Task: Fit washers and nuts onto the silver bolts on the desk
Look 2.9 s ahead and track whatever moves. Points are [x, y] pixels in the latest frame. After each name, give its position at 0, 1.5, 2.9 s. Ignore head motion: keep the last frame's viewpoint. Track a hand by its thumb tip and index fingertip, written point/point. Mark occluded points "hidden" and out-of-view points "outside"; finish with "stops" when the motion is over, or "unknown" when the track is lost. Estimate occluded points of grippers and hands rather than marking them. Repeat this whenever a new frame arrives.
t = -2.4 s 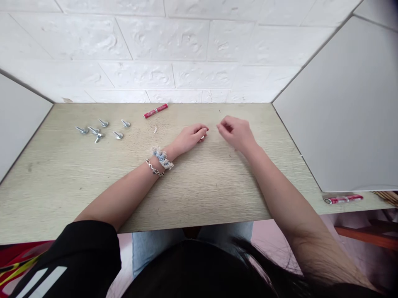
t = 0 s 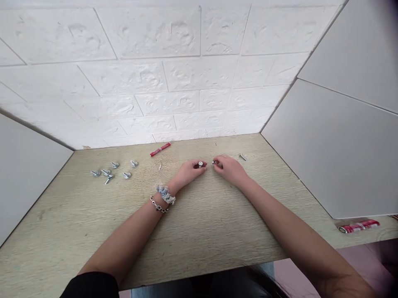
right hand: [215, 165]/[212, 164] [208, 164]/[213, 172] [209, 162]/[215, 174]

